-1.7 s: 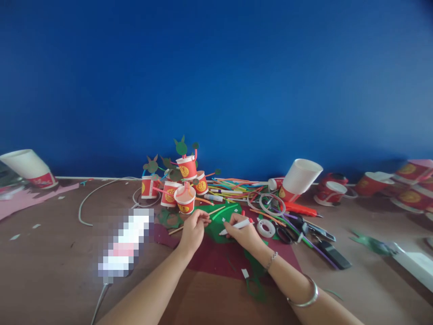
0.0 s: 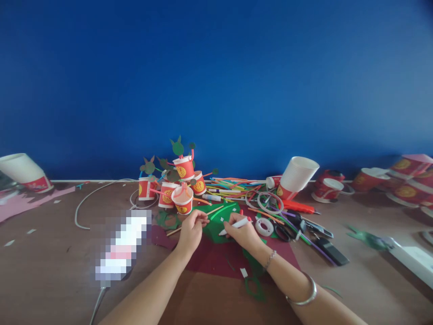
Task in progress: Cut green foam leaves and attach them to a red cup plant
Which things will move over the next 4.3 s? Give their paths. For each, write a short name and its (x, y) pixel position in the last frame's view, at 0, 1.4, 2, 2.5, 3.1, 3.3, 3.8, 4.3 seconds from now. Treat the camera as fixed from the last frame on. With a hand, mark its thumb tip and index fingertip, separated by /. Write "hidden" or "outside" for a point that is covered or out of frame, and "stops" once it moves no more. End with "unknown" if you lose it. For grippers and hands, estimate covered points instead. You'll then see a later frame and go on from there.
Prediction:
left hand: (203, 221)/(207, 219) (201, 222)/(206, 219) (201, 222)/(207, 219) (206, 218)/(201, 222) (204, 212)/(207, 220) (204, 213)/(207, 220) (203, 221)/(206, 218) (202, 221)/(208, 222)

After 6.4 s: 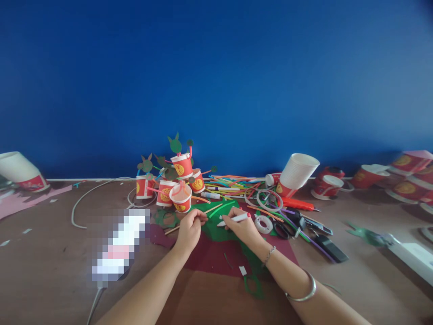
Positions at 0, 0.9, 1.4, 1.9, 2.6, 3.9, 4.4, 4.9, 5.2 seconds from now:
right hand: (224, 217)/(229, 224) (224, 216)/(230, 224) (225, 215)/(231, 224) (226, 215)/(232, 223) (226, 215)/(231, 223) (220, 220)/(224, 225) (218, 221)/(223, 226) stops

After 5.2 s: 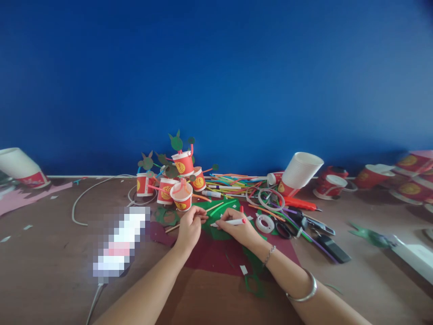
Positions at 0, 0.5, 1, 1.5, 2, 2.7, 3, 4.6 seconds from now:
white marker with red ends: (229, 223) (229, 223) (238, 213) (239, 214) (242, 211) (263, 204) (268, 197) (254, 206)
left hand: (200, 219)/(205, 215) (200, 218)/(203, 213) (201, 210)/(194, 216) (196, 205)/(197, 220) (191, 204)/(197, 222) (192, 204)/(196, 225) (218, 217)/(222, 218) (235, 208)/(237, 208)
right hand: (217, 221)/(223, 225) (218, 222)/(223, 226) (228, 207)/(226, 212) (231, 209)/(233, 215) (235, 202)/(230, 208) (259, 192)/(249, 190) (254, 184)/(246, 191) (248, 198)/(244, 213)

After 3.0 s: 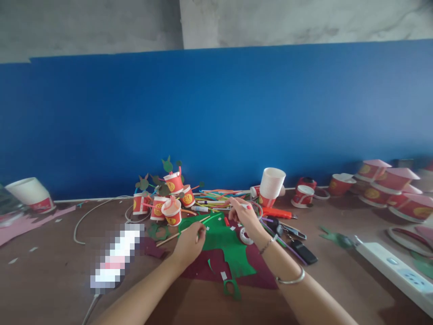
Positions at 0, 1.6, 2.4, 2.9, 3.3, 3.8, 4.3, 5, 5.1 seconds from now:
white marker with red ends: (241, 206) (232, 215) (225, 217) (222, 213) (218, 216) stops
black-handled scissors: (267, 231) (267, 231) (267, 231) (267, 231) (267, 230) (284, 261) (281, 254) (277, 245) (282, 252)
thin white tape ring: (255, 210) (255, 210) (255, 210) (255, 210) (255, 210) (259, 226) (258, 225) (257, 217) (253, 211)
left hand: (204, 228)/(208, 229) (218, 219)/(221, 219) (207, 211)/(212, 212) (212, 217)/(216, 217) (232, 242)/(232, 236) (237, 283)/(233, 269) (237, 275)/(238, 264) (251, 220)/(252, 223) (250, 216)/(249, 219)
right hand: (231, 196)/(227, 203) (229, 209)/(226, 222) (226, 206)/(226, 225) (264, 233)/(257, 228) (266, 238)/(264, 234) (275, 248)/(281, 261) unknown

